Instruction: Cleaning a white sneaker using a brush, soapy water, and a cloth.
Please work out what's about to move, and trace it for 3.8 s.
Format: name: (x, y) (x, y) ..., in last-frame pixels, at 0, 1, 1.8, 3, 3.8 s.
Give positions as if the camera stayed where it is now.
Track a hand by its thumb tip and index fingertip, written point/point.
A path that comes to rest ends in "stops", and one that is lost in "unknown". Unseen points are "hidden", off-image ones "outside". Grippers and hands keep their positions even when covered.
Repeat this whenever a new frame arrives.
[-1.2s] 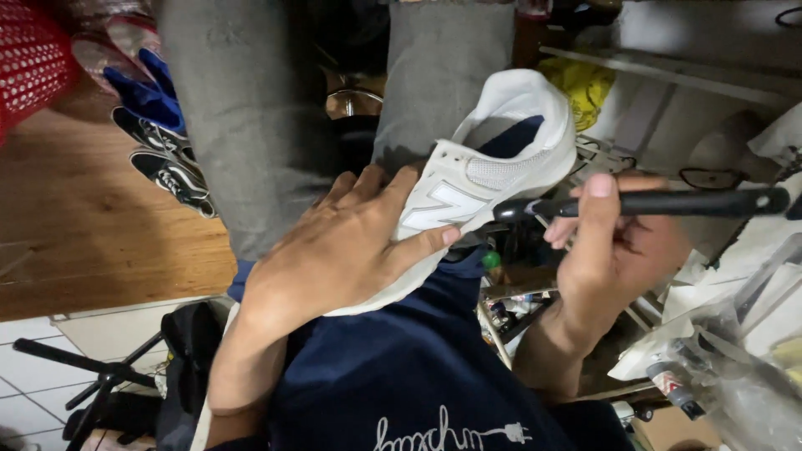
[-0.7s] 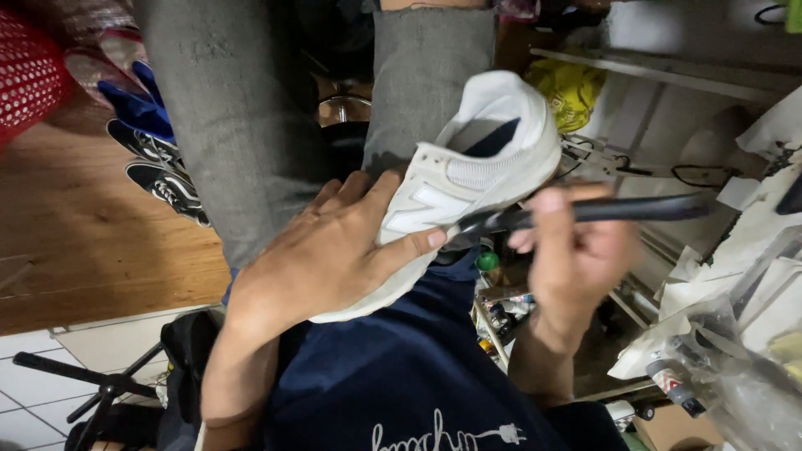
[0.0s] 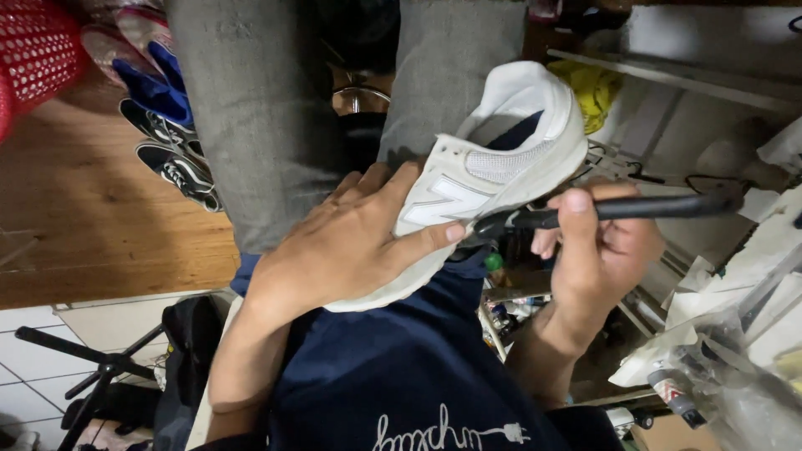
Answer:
white sneaker: (476, 182) (473, 182) (473, 183) (477, 151) (476, 152)
black long-handled brush: (604, 209) (616, 226) (533, 236) (542, 270) (548, 248)
left hand: (453, 233)/(411, 185) (448, 229)/(414, 185) (449, 230)/(418, 176) (457, 204)/(417, 155) (455, 204)/(418, 150)
right hand: (572, 195)/(572, 206) (580, 209)/(584, 209) (509, 233)/(500, 235) (515, 266)/(512, 259) (533, 235)/(525, 236)

